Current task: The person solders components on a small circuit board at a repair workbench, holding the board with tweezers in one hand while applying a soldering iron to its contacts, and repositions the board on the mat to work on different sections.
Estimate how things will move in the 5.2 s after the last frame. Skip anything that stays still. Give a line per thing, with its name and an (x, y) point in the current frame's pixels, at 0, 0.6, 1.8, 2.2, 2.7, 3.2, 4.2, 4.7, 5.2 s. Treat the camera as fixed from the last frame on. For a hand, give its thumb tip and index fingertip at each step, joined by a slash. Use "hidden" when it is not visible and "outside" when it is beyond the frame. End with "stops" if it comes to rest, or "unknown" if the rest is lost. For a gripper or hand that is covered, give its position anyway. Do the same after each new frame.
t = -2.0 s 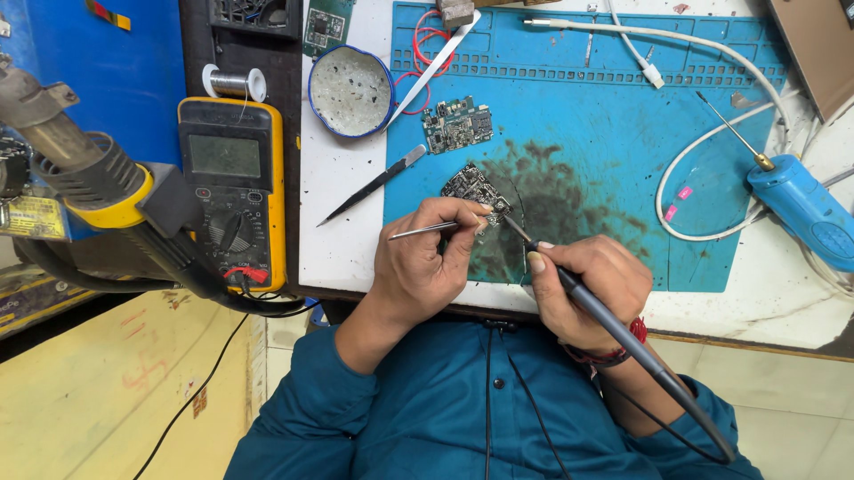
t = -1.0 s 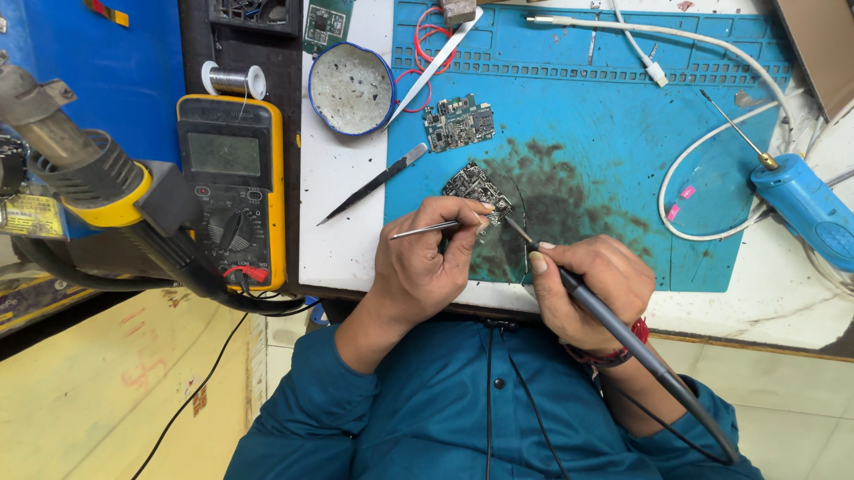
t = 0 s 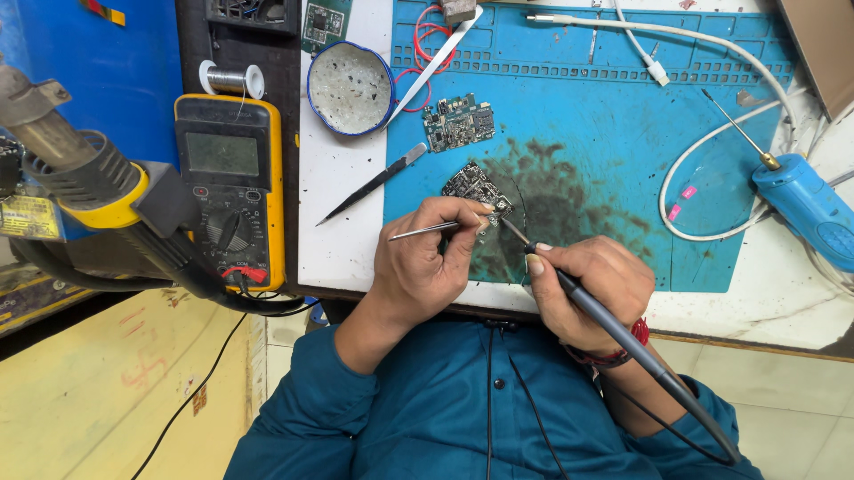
grey-handled soldering iron: (606, 319) (591, 307) (572, 306) (571, 308) (575, 281) (587, 277) (625, 277) (616, 289) (619, 290)
silver metal tweezers: (435, 227) (431, 216) (421, 182) stops
left hand: (480, 221)/(469, 215) (476, 221)/(463, 211) (462, 334)/(459, 331) (458, 310)/(456, 294) (481, 280)/(477, 270) (475, 300)/(469, 296) (474, 287)/(468, 269) (491, 233)/(483, 190) (493, 237)/(493, 196)
right hand: (533, 252)/(544, 253) (532, 256)/(550, 241) (527, 260)/(537, 236) (527, 260)/(541, 234) (540, 255)/(549, 221) (544, 255)/(559, 217) (565, 241)/(566, 224) (559, 250)/(562, 245) (559, 249)/(564, 245)

